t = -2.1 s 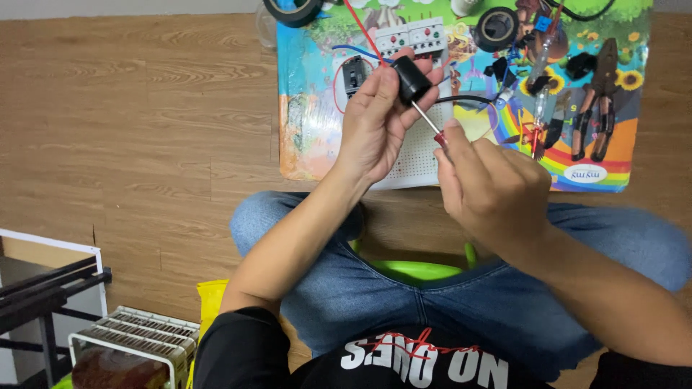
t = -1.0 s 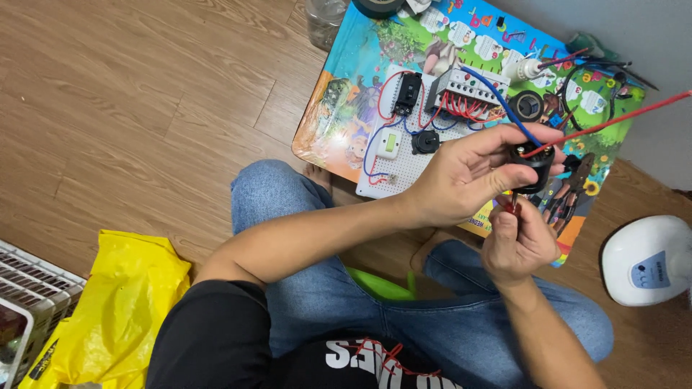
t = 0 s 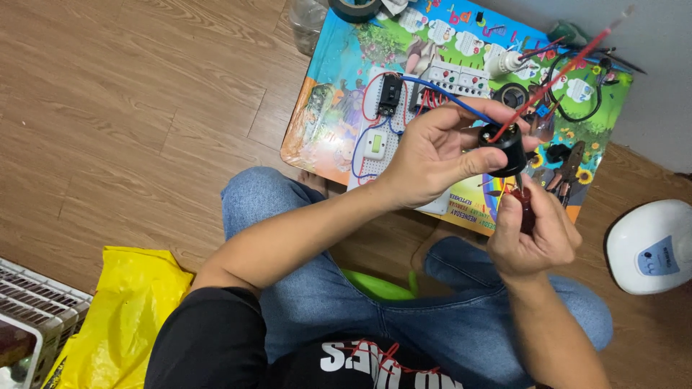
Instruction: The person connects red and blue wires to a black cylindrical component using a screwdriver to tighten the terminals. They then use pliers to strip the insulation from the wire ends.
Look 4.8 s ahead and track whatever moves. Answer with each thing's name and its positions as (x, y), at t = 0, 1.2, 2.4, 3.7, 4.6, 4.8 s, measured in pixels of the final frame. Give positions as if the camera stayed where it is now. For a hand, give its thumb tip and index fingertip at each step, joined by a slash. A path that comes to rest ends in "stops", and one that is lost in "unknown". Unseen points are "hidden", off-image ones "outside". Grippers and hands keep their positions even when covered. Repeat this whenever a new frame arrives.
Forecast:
black cylindrical socket with red and blue wires: (503, 149) (474, 125) (479, 129) (454, 130) (464, 198) (470, 201)
red-handled screwdriver: (522, 198) (502, 180) (499, 183) (488, 194) stops
left hand: (500, 161)/(510, 121) (465, 104)/(469, 115) (470, 122)/(474, 106) (456, 125)/(483, 94) (496, 182)/(491, 203) (497, 186)/(488, 208)
right hand: (515, 196)/(526, 176) (506, 185)/(513, 175) (498, 188)/(510, 191) (496, 189)/(501, 189) (519, 165)/(524, 168) (530, 170)/(536, 161)

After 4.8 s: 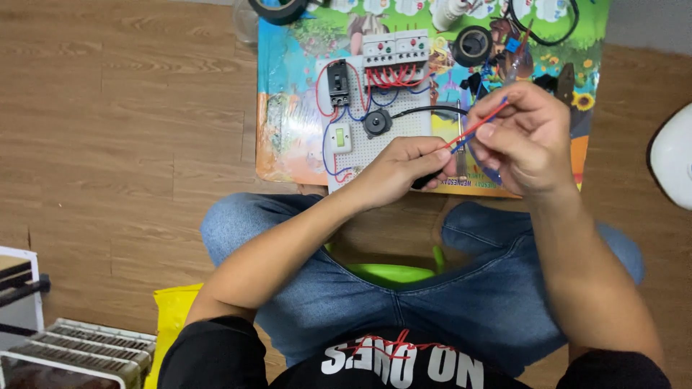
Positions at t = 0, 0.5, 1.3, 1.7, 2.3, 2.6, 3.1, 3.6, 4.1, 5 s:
black cylindrical socket with red and blue wires: (427, 176) (434, 188) (434, 175) (406, 166) (394, 167) (389, 167) (404, 148) (411, 153) (406, 151) (405, 149)
black socket cap: (545, 83) (545, 83) (545, 83) (545, 83) (545, 83) (545, 78) (500, 83) (493, 97) (479, 100) (463, 113)
left hand: (450, 153)/(450, 178) (452, 170)/(464, 181) (463, 162)/(469, 161) (433, 123)/(440, 124) (420, 128)/(430, 125) (420, 128)/(431, 127) (444, 137)/(450, 145) (448, 140)/(450, 147) (442, 137)/(439, 158) (443, 135)/(445, 149)
right hand: (477, 127)/(483, 115) (470, 121)/(477, 127) (468, 126)/(482, 152) (601, 57)/(587, 68) (530, 97)/(541, 62) (538, 89)/(550, 63) (529, 78)/(511, 72) (517, 99)/(507, 79) (507, 99)/(496, 76) (475, 127)/(496, 73)

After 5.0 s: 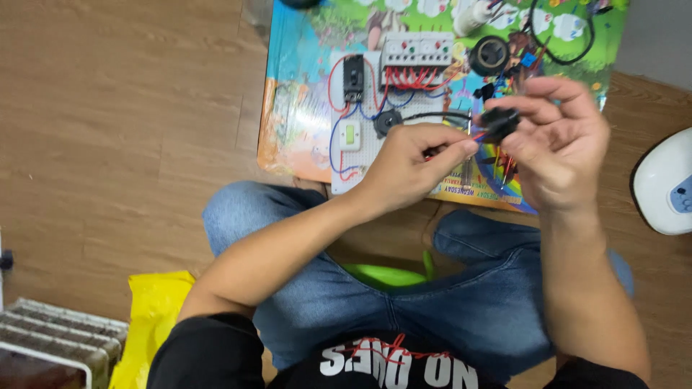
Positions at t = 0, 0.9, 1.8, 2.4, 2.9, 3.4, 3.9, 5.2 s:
black cylindrical socket with red and blue wires: (431, 155) (438, 193) (445, 176) (460, 145) (458, 148) stops
black socket cap: (498, 124) (487, 154) (479, 154) (499, 139) (497, 150) (493, 155) (488, 153) (501, 152)
left hand: (474, 145)/(473, 159) (478, 158)/(479, 159) (473, 154)/(467, 162) (466, 165)/(478, 121) (466, 167)/(473, 130) (462, 156)/(466, 135) (460, 146)/(458, 146) (463, 158)/(463, 140)
right hand: (504, 139)/(530, 87) (480, 129)/(473, 143) (471, 175)/(469, 136) (491, 158)/(507, 121) (486, 171)/(510, 129) (472, 171)/(503, 144) (474, 159)/(500, 146) (477, 175)/(507, 133)

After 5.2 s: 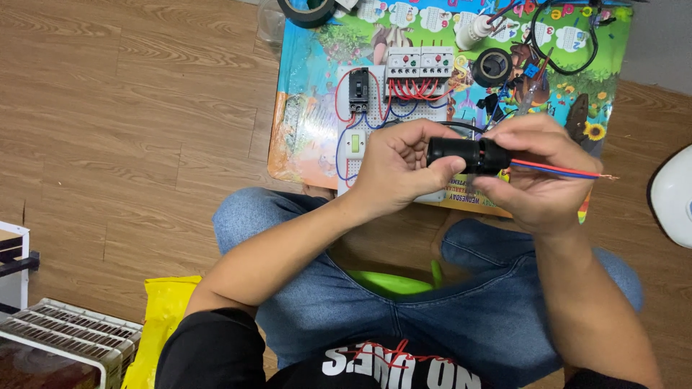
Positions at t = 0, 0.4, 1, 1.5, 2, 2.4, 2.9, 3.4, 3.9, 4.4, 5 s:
black socket cap: (494, 157) (489, 159) (486, 162) (485, 163) (486, 163) (487, 164) (486, 163) (481, 163) (492, 166) stops
left hand: (459, 164)/(460, 146) (460, 162)/(460, 147) (459, 167)/(458, 148) (460, 168)/(459, 151) (460, 173)/(460, 150) (460, 173)/(462, 150) (459, 171)/(460, 150) (457, 158)/(451, 160) (461, 181)/(467, 146) (459, 173)/(461, 146) (465, 180)/(471, 144)
right hand: (474, 180)/(502, 140) (470, 179)/(496, 145) (471, 175)/(493, 152) (474, 170)/(496, 157) (476, 171)/(494, 153) (479, 168)/(495, 155) (480, 164)/(494, 161) (478, 165)/(489, 160) (482, 191)/(489, 147) (473, 187)/(491, 139) (478, 185)/(492, 144)

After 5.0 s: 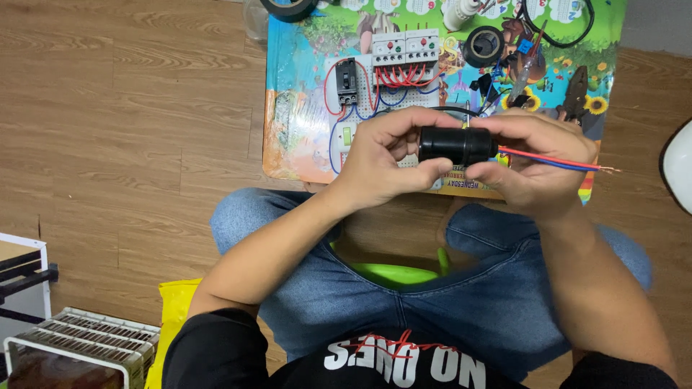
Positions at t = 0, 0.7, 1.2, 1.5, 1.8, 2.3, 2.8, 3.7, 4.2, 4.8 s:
black cylindrical socket with red and blue wires: (441, 145) (440, 142) (441, 143) (442, 140) (443, 141) (445, 146) (442, 138) (426, 161) (424, 185) (420, 172)
black socket cap: (480, 146) (478, 143) (479, 145) (478, 141) (476, 140) (477, 142) (476, 131) hidden hidden hidden
left hand: (451, 166)/(455, 128) (448, 161)/(453, 121) (450, 163)/(455, 123) (450, 162)/(454, 122) (452, 162)/(453, 116) (455, 165)/(456, 117) (451, 158)/(450, 115) (464, 159)/(462, 151) (456, 147)/(459, 142) (446, 142)/(446, 148)
right hand: (466, 169)/(480, 127) (473, 178)/(481, 102) (484, 167)/(474, 132) (466, 176)/(482, 102) (472, 160)/(479, 112) (463, 161)/(466, 115) (503, 119)/(500, 111) (466, 137)/(476, 140) (465, 134)/(476, 130) (487, 127)/(494, 119)

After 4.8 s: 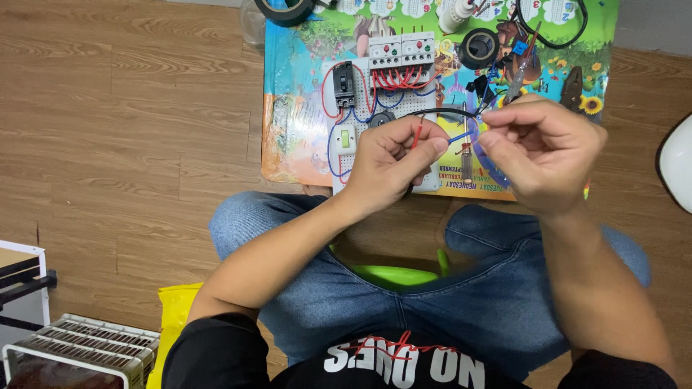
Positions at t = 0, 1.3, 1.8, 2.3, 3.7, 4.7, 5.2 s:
black cylindrical socket with red and blue wires: (416, 173) (368, 173) (362, 162) (375, 159) (379, 173) (370, 186) (380, 184)
rusty pliers: (571, 92) (559, 116) (568, 110) (596, 173) (527, 209) (569, 195) (518, 210)
left hand: (442, 143)/(442, 150) (413, 120)/(411, 113) (411, 130)/(414, 137) (421, 161)/(417, 178) (423, 181)/(404, 197) (415, 189)/(415, 191) (421, 185)/(418, 195)
right hand: (482, 128)/(489, 120) (536, 136)/(560, 146) (562, 121)/(572, 136) (638, 193)/(622, 186) (580, 202)/(587, 218) (600, 221)/(596, 211) (536, 212)/(564, 196)

